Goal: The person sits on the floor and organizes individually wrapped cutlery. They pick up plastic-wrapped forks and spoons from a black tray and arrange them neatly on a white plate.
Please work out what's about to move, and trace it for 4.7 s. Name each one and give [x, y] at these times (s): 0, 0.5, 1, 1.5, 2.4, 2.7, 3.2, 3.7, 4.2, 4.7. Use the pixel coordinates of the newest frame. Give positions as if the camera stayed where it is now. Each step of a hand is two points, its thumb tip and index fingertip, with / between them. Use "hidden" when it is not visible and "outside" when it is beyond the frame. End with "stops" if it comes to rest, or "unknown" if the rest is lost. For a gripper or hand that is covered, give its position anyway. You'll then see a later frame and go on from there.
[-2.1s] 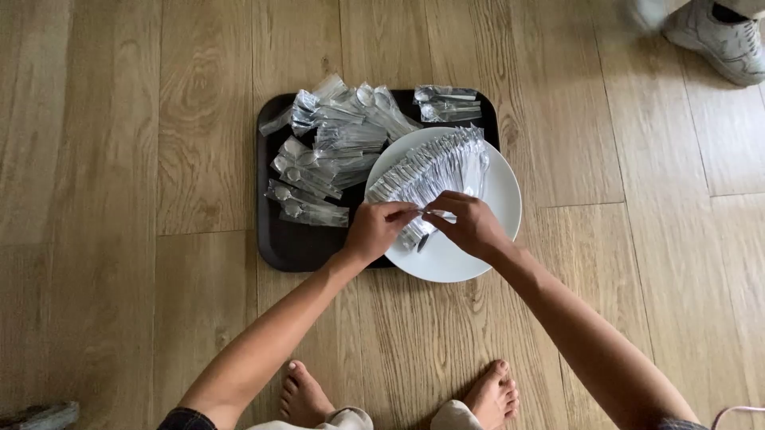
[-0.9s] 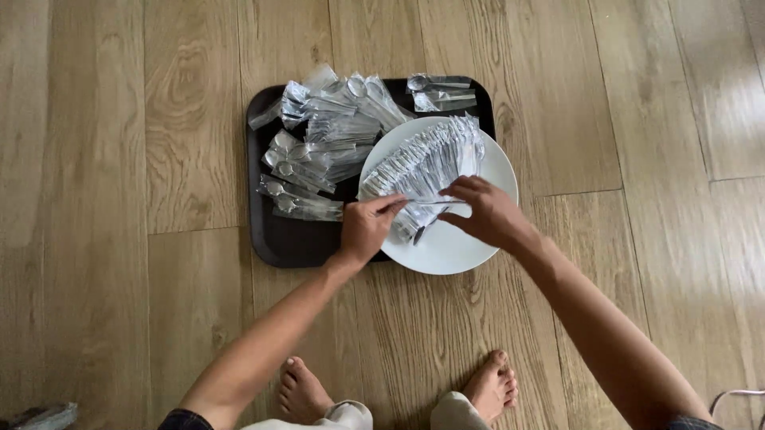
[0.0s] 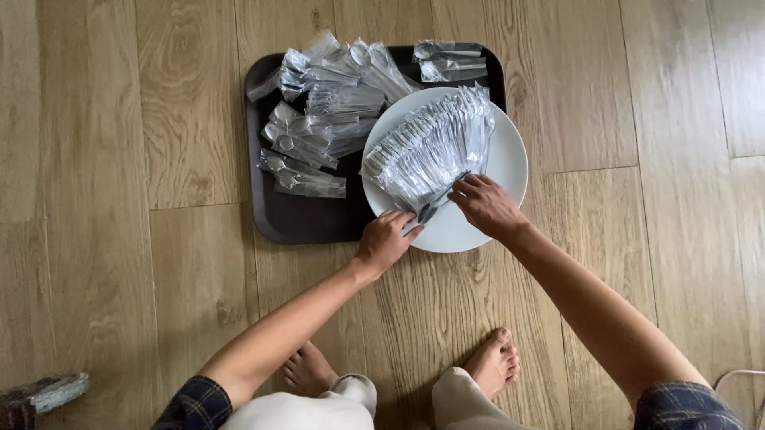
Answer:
left hand: [421, 225]/[413, 219] [431, 235]/[420, 217] [421, 223]/[420, 216] [423, 221]/[421, 218] [425, 220]/[421, 217] [425, 220]/[421, 214] [427, 227]/[418, 215] [333, 158]/[336, 145] [303, 164]/[301, 146] [312, 167]/[305, 158]
right hand: [453, 199]/[451, 199] [452, 200]/[451, 197] [451, 199]/[450, 195] [457, 200]/[460, 183] [483, 182]/[488, 169] [483, 183]/[489, 168] [486, 185]/[494, 169] [407, 160]/[411, 146] [338, 167]/[333, 149] [330, 161]/[330, 161]

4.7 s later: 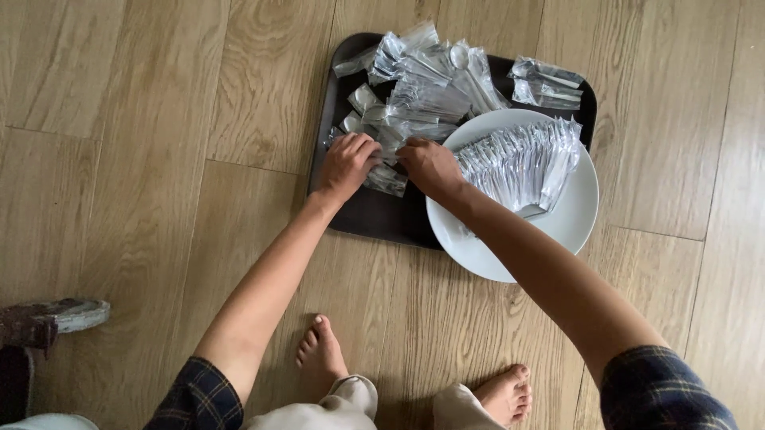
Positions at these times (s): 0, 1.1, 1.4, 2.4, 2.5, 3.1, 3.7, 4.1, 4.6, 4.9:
plastic-wrapped metal spoon: [387, 156] [533, 209] [524, 209] [513, 219] [513, 215] [501, 220] [491, 193] [505, 198] [520, 233] [518, 251]
left hand: [381, 160]/[378, 150] [521, 172]/[522, 169] [528, 167]/[530, 161] [520, 194]/[516, 184] [520, 190]/[515, 183] [508, 178]/[502, 175] [494, 153]/[489, 148] [496, 170]/[490, 162] [506, 243]/[499, 234] [500, 260]/[494, 251]
right hand: [401, 159]/[400, 159] [524, 194]/[521, 186] [528, 190]/[532, 176] [547, 178]/[544, 181] [545, 179]/[541, 174] [497, 212]/[494, 211] [502, 229]/[494, 224] [508, 219]/[503, 219] [539, 236]/[532, 229] [531, 255]/[527, 251]

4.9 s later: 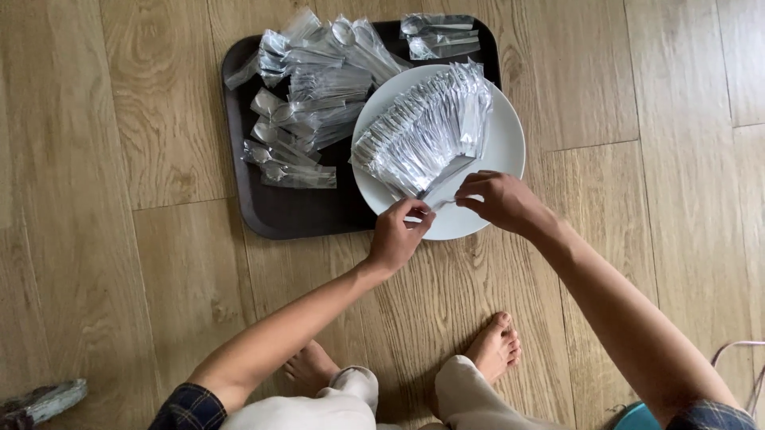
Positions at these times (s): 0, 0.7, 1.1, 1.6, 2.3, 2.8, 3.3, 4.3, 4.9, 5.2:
plastic-wrapped metal spoon: [448, 202] [446, 195] [452, 199] [454, 203] [448, 194] [444, 183] [446, 181] [456, 174] stops
left hand: [433, 216]/[427, 210] [424, 211]/[420, 205] [426, 213]/[419, 206] [424, 203]/[425, 201] [438, 207]/[428, 197] [426, 201]/[426, 197] stops
right hand: [460, 202]/[457, 200] [448, 188]/[447, 177] [462, 199]/[457, 191] [458, 206]/[451, 198] [450, 194]/[455, 198] [450, 180]/[449, 174] [453, 183]/[454, 178] [473, 176]/[483, 154] [475, 171]/[479, 162] [478, 173]/[480, 166]

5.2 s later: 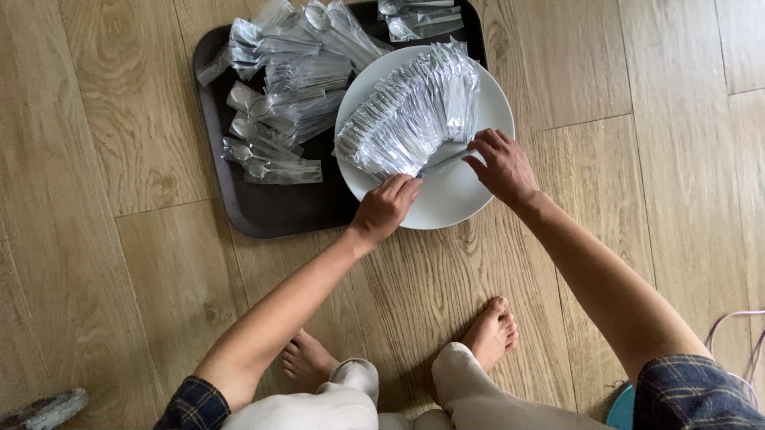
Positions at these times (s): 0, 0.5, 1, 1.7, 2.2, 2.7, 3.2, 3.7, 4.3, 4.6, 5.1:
plastic-wrapped metal spoon: hidden hidden hidden hidden hidden [271, 137] [275, 139] [312, 126] [393, 150] [411, 158] [411, 150]
left hand: [417, 192]/[417, 182] [424, 189]/[419, 179] [418, 189]/[413, 177] [271, 153]/[253, 125] [269, 146]/[261, 126] [263, 133]/[265, 122] [256, 147]/[259, 128] [267, 103]/[279, 105] [378, 122]/[374, 105] [402, 130]/[396, 118] [407, 119]/[408, 111]
right hand: [467, 158]/[469, 150] [467, 159]/[471, 143] [471, 158]/[472, 142] [323, 129]/[319, 117] [291, 132]/[291, 128] [270, 139]/[275, 140] [282, 132]/[284, 133] [343, 140]/[345, 135] [391, 176]/[402, 153] [405, 180]/[415, 154] [417, 161]/[414, 146]

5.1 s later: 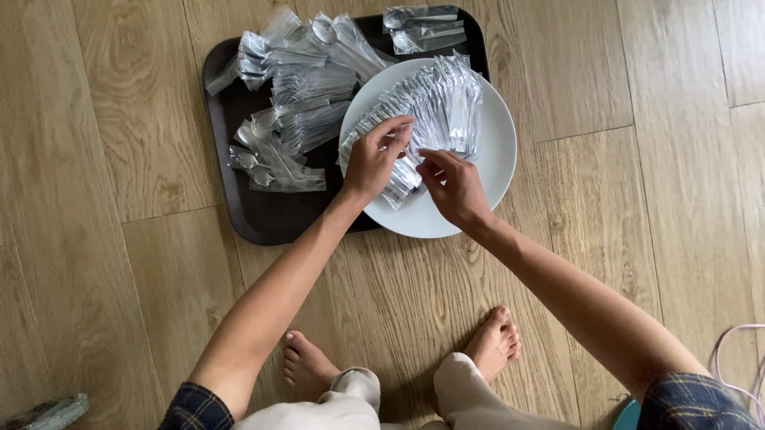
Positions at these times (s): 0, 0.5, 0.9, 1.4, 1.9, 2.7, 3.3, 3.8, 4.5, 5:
plastic-wrapped metal spoon: [414, 158] [428, 152] [441, 152] [452, 163] [454, 184] [448, 175] [448, 182] [446, 176] [445, 169] [446, 168]
left hand: [410, 127]/[411, 120] [401, 139]/[395, 114] [414, 141]/[411, 138] [428, 176]/[420, 173] [433, 209]/[425, 215] [428, 196]/[424, 190] stops
right hand: [420, 168]/[416, 154] [433, 174]/[438, 136] [445, 161]/[444, 154] [482, 152]/[478, 146] [481, 172]/[479, 172] [471, 169]/[467, 153] [465, 193]/[460, 163] [461, 177]/[463, 163] [460, 169]/[457, 157] [459, 170]/[457, 156]

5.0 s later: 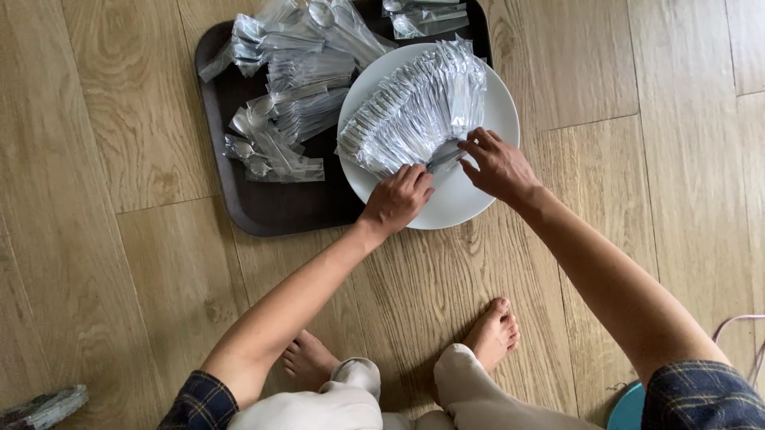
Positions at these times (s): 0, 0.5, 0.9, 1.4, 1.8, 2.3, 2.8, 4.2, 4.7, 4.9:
plastic-wrapped metal spoon: hidden hidden hidden hidden [269, 154] [284, 151] [357, 151] [459, 99] [463, 111] [456, 111]
left hand: [430, 188]/[426, 181] [434, 189]/[432, 174] [409, 177]/[403, 166] [245, 151]/[221, 120] [255, 160]/[249, 139] [272, 135]/[271, 139] [342, 130]/[334, 115] [420, 81]/[418, 72] [423, 114]/[415, 98] [417, 109]/[413, 91]
right hand: [460, 161]/[458, 147] [462, 168]/[458, 146] [454, 161]/[446, 145] [303, 155]/[297, 129] [287, 169]/[279, 151] [300, 160]/[289, 155] [383, 164]/[388, 134] [504, 104]/[502, 93] [514, 107]/[512, 97] [504, 114]/[502, 105]

